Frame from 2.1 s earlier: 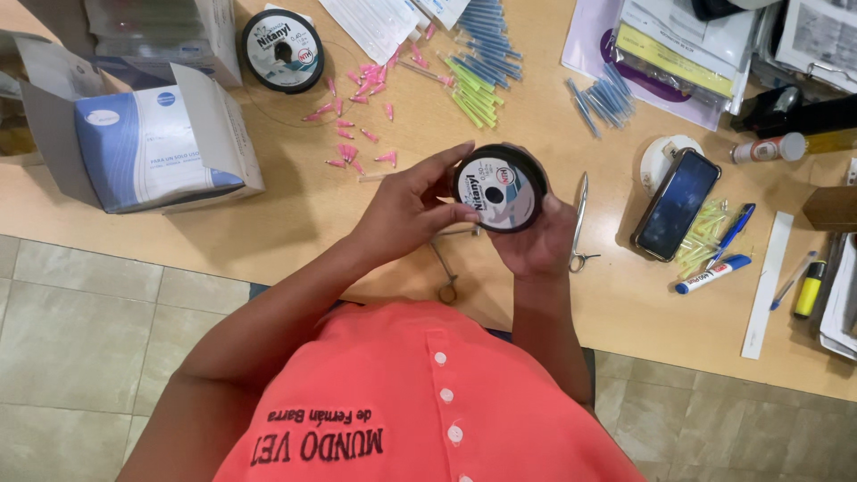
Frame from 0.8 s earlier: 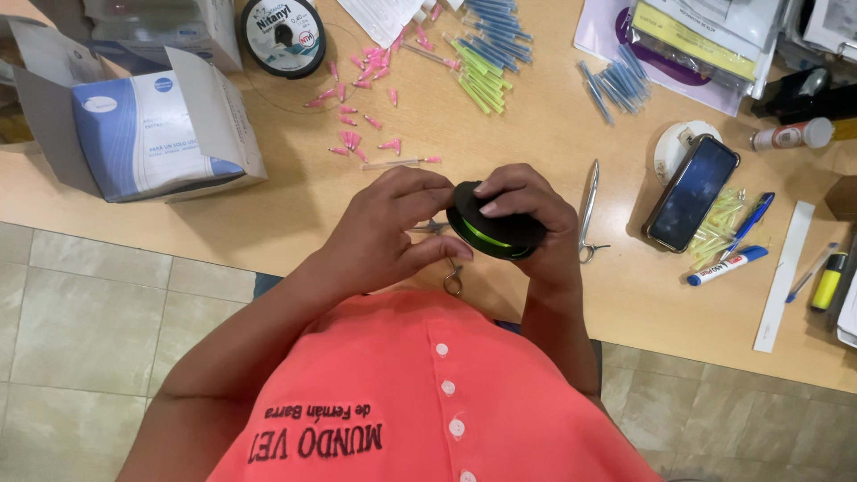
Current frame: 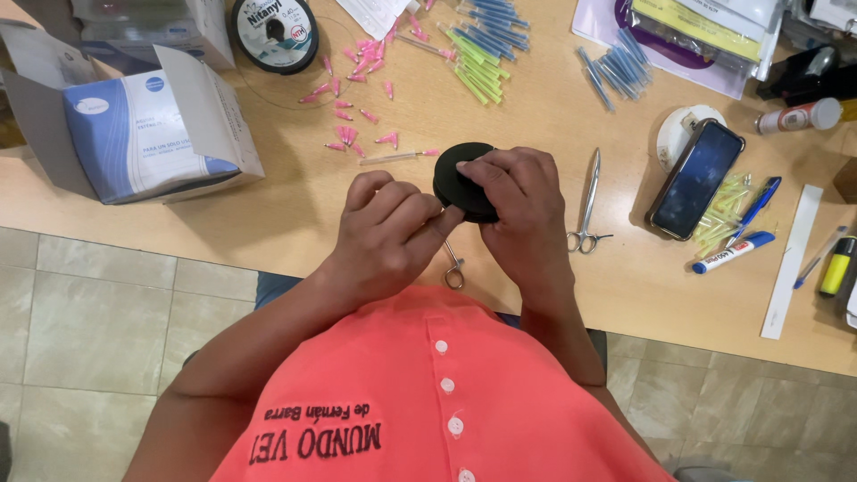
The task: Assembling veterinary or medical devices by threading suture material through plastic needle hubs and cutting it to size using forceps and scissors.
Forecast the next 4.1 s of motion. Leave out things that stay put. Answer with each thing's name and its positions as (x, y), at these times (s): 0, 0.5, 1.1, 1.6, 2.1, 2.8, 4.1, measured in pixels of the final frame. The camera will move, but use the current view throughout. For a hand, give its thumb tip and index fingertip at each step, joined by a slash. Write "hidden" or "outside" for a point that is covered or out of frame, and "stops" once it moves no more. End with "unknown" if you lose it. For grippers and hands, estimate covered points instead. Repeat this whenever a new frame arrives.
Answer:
black Nitanyl spool of yellow-green thread: (471, 182) (474, 189) (529, 234) (497, 228) (501, 261) (491, 254) (526, 142)
length of yellow suture thread: hidden hidden hidden hidden (219, 59) hidden (282, 158)
left hand: (458, 207)/(454, 213) (411, 182)/(398, 184) (12, 103)/(28, 133) (473, 202)/(462, 210) outside/(239, 2) (452, 217)/(443, 221) (384, 180)/(376, 171)
right hand: (478, 173)/(464, 167) (474, 198)/(489, 167) (530, 207)/(525, 203) (488, 208)/(492, 199) (485, 235)/(481, 219) (470, 219)/(476, 222) (517, 157)/(552, 130)

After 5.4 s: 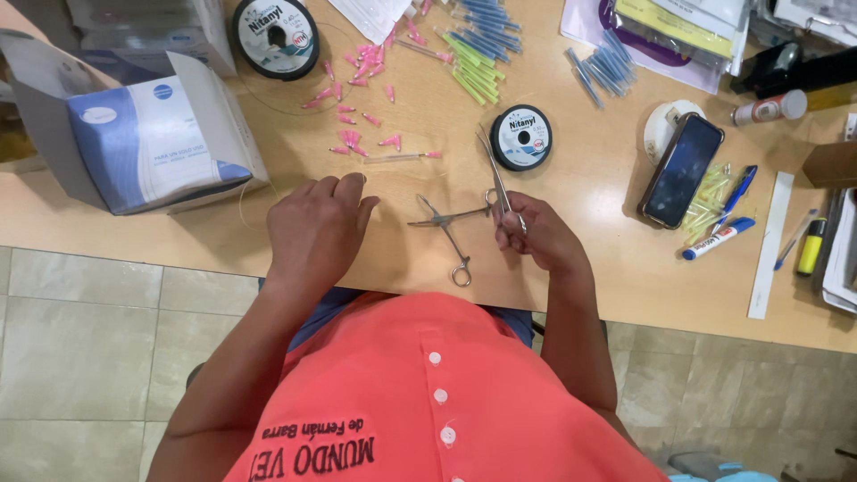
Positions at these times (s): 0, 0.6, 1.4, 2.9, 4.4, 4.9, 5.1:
straight steel scissors: (502, 191) (569, 181) (560, 181) stops
hypodermic needle with pink hub: (424, 155) (424, 155) (424, 155) hidden (366, 10) (412, 35) (429, 48)
length of yellow suture thread: (246, 201) (268, 208) (415, 246) (521, 230) (365, 219) (470, 203) (476, 198)
left hand: (366, 205)/(353, 183) (394, 212)/(378, 200) (453, 261)/(428, 259) (432, 143)/(425, 142) (369, 13)/outside (410, 36)/(403, 21) (428, 49)/(419, 34)
right hand: (499, 214)/(497, 220) (549, 216)/(568, 210) (447, 273)/(466, 230) (563, 178)/(564, 162) (385, 223)/(378, 208) (479, 101)/(459, 93) (491, 97)/(486, 88)

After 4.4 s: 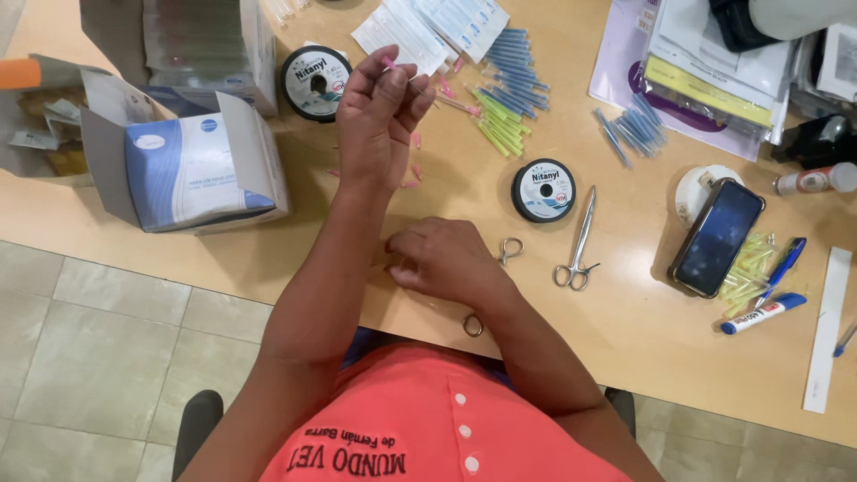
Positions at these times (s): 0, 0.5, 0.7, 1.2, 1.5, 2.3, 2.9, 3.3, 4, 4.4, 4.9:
hypodermic needle with pink hub: (398, 71) (439, 94) (455, 107) (465, 119) (459, 116) (459, 117) (458, 115) (437, 103) (451, 110) (478, 136) (501, 164)
length of yellow suture thread: (379, 261) (484, 254) (490, 250) (495, 154) (491, 151) (489, 152) (491, 146) (483, 158) (484, 162) (489, 178) (493, 218)
left hand: (400, 74)/(393, 54) (438, 95)/(433, 82) (454, 107)/(447, 94) (466, 116)/(453, 104) (463, 115)/(448, 106) (464, 116)/(449, 108) (462, 115)/(446, 110) (442, 100)/(427, 97) (455, 108)/(432, 80) (479, 131)/(472, 107) (506, 165)/(513, 149)
right hand: (398, 267)/(394, 251) (499, 158)/(481, 148) (510, 155)/(506, 146) (498, 153)/(500, 149) (501, 156)/(501, 153) (499, 156)/(502, 154) (485, 163)/(502, 142) (492, 166)/(498, 168) (488, 167)/(506, 158) (487, 164)/(525, 145) (542, 157)/(544, 157)

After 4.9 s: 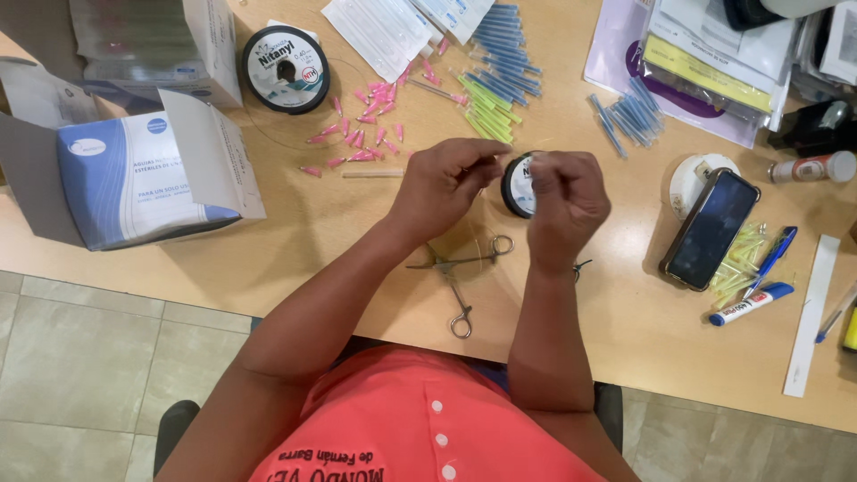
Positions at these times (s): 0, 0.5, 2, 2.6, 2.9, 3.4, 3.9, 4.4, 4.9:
hypodermic needle with pink hub: (493, 163) (487, 163) (489, 187) (478, 174) (483, 187) (486, 177) (484, 183) (484, 190) (491, 191)
length of yellow suture thread: (485, 221) (439, 181) (458, 233) (453, 230) (456, 230) (451, 233) (533, 171) (552, 193) (573, 187)
left hand: (498, 164)/(507, 146) (493, 164)/(495, 145) (496, 187)/(497, 171) (485, 172)/(488, 155) (490, 184)/(494, 165) (489, 180)/(493, 163) (491, 184)/(495, 165) (494, 188)/(498, 168) (498, 192)/(502, 173)
right hand: (538, 156)/(540, 156) (493, 153)/(497, 142) (580, 140)/(572, 143) (505, 156)/(518, 150) (525, 146)/(525, 149) (530, 143)/(575, 115) (596, 135)/(591, 138) (495, 153)/(500, 149) (533, 142)/(542, 138)

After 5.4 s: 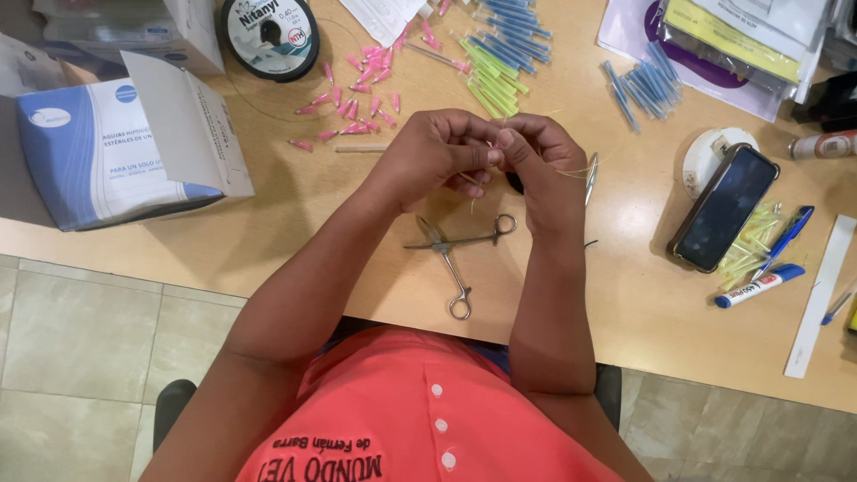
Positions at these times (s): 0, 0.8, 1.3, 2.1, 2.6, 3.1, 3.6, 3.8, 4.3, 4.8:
curved steel forceps: (451, 254) (451, 254) (451, 254) (451, 254) (447, 277) (459, 243) (458, 222) (455, 223) (451, 230) (457, 233)
hypodermic needle with pink hub: (485, 161) (488, 178) (485, 150) (425, 165) (425, 176) (449, 171) (463, 179) (462, 183) (465, 187) (467, 190)
length of yellow suture thread: (562, 170) (568, 165) (530, 118) (380, 133) (387, 145) (379, 140) (395, 137) (403, 134) stops
left hand: (498, 156)/(502, 138) (502, 157)/(505, 146) (445, 134)/(452, 120) (396, 173)/(388, 170) (399, 184)/(387, 190) (422, 176)/(409, 181) (430, 187)/(424, 180) (434, 190)/(433, 184) (436, 196)/(437, 191) (437, 198)/(439, 197)
right hand: (507, 130)/(510, 126) (522, 116)/(518, 116) (473, 172)/(450, 113) (464, 308)/(471, 251) (480, 313)/(478, 271) (431, 320)/(445, 278) (430, 266)/(444, 266) (427, 268)/(445, 268) (427, 280)/(445, 277) (432, 285)/(444, 277)

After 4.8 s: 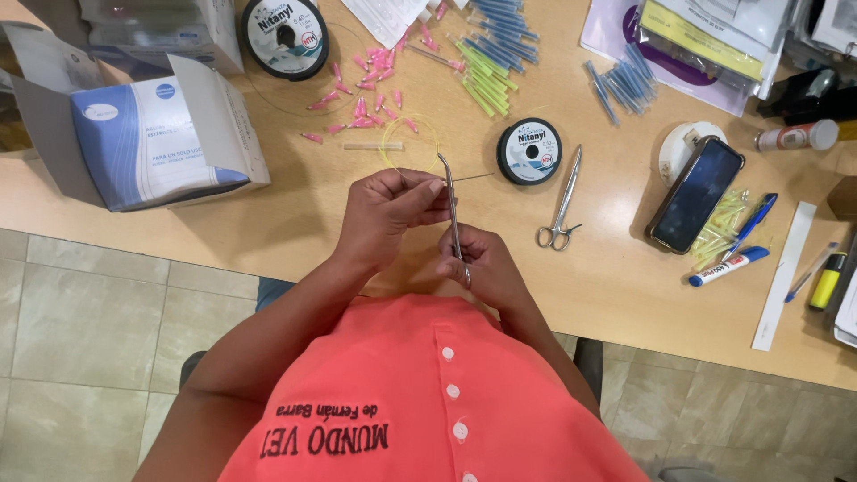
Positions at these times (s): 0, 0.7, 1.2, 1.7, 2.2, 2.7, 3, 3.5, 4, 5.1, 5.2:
curved steel forceps: (454, 218) (455, 218) (455, 215) (457, 217) (452, 198) (461, 208) (454, 233) (434, 249) stops
hypodermic needle with pink hub: (463, 178) (464, 179) (463, 175) (459, 176) (464, 175) (467, 154) (436, 125) (470, 175) (504, 189) (509, 166) (497, 170)
length of yellow suture thread: (408, 131) (409, 131) (410, 132) (410, 136) (397, 129) (399, 124) (399, 105) (402, 131) (403, 148) (399, 176) (401, 184)
left hand: (437, 184)/(438, 183) (439, 187)/(438, 184) (432, 181)/(440, 180) (436, 176)/(442, 181) (436, 168)/(441, 172) (437, 160)/(445, 162) (413, 135)/(420, 138) (441, 174)/(448, 180) (446, 187)/(451, 193) (410, 162)/(409, 165) (422, 171)/(421, 176)
right hand: (432, 263)/(443, 258) (433, 262)/(445, 258) (433, 256)/(445, 257) (460, 264)/(444, 275) (426, 227)/(460, 230) (430, 242)/(441, 233) (459, 275)/(477, 228) (463, 216)/(469, 194) (485, 189)/(484, 193) (505, 169)/(501, 176) (491, 172)/(494, 174)

